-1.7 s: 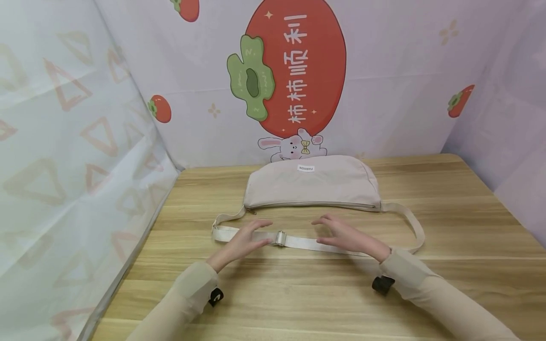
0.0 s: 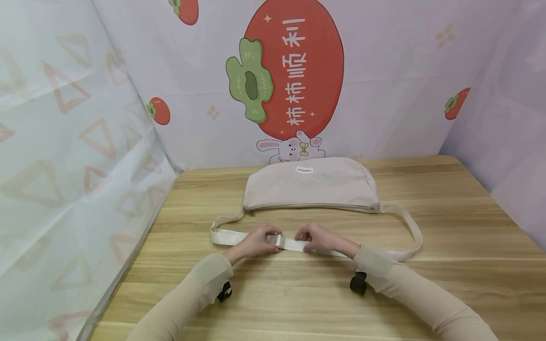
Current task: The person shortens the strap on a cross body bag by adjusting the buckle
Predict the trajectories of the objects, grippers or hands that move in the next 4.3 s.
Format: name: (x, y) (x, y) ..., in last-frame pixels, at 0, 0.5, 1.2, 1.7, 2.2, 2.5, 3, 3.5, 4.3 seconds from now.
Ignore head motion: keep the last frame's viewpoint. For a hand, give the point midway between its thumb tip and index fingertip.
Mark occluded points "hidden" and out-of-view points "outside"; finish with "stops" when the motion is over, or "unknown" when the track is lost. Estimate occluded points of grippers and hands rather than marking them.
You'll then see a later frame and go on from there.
cream crossbody bag strap with buckle: (280, 242) (282, 240) (285, 232) (286, 228) (288, 225) (290, 224) (294, 226) (295, 226) (290, 224)
left hand: (280, 244) (283, 242) (286, 234) (286, 230) (289, 227) (290, 227) (296, 231) (296, 228) (292, 226)

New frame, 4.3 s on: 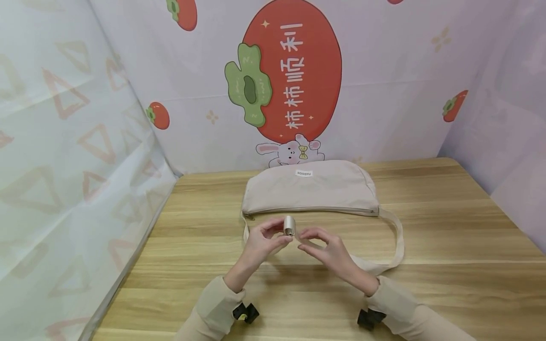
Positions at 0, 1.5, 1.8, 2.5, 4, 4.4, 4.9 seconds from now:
cream crossbody bag strap with buckle: (289, 227) (291, 229) (291, 230) (294, 231) (298, 231) (304, 232) (309, 234)
left hand: (291, 230) (294, 235) (296, 237) (300, 241) (296, 244) (293, 246) (283, 250)
right hand: (301, 245) (302, 246) (304, 244) (303, 243) (305, 246) (310, 246) (317, 246)

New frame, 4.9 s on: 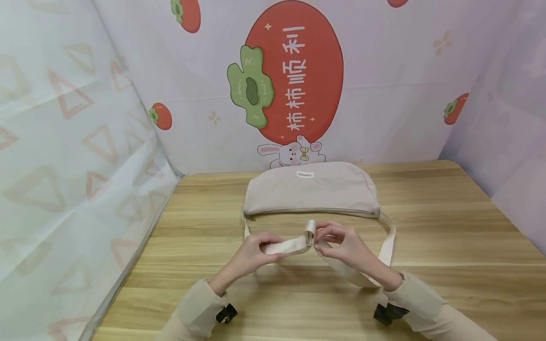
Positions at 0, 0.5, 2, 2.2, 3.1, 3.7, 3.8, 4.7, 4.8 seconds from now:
left hand: (284, 251) (275, 252) (262, 250) (268, 247) (307, 244) (311, 243) (311, 243) (301, 237) (298, 235)
right hand: (318, 247) (324, 245) (324, 248) (322, 247) (319, 246) (319, 245) (319, 245) (328, 243) (331, 246)

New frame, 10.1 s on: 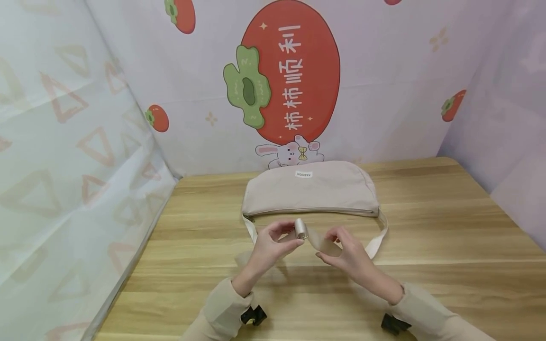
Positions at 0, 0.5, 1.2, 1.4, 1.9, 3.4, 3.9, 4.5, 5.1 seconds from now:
cream crossbody bag strap with buckle: (300, 229) (297, 229) (303, 233) (305, 234) (307, 235) (316, 236) (320, 237) (323, 240) (324, 241)
left hand: (300, 234) (298, 235) (307, 240) (309, 241) (312, 242) (299, 247) (289, 249) (278, 250) (268, 250)

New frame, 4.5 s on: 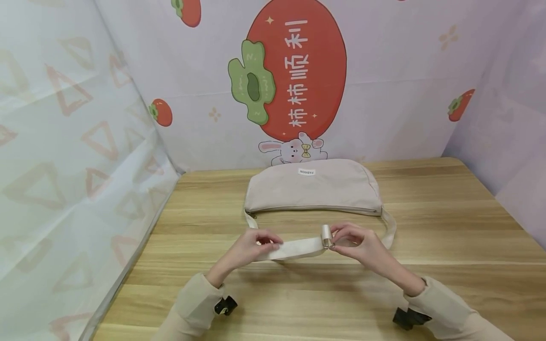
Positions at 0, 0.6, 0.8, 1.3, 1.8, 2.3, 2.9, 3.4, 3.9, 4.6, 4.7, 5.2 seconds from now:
cream crossbody bag strap with buckle: (326, 238) (327, 239) (327, 239) (329, 237) (327, 235) (324, 235) (323, 234) (322, 236) (314, 232) (300, 229) (299, 231) (302, 236)
left hand: (280, 247) (271, 247) (268, 247) (264, 248) (284, 241) (312, 236) (321, 237) (323, 239) (314, 235) (299, 232) (298, 234) (301, 239)
right hand: (334, 247) (336, 247) (337, 247) (338, 246) (335, 244) (332, 243) (330, 242) (329, 244) (330, 244) (344, 234) (343, 233) (339, 236)

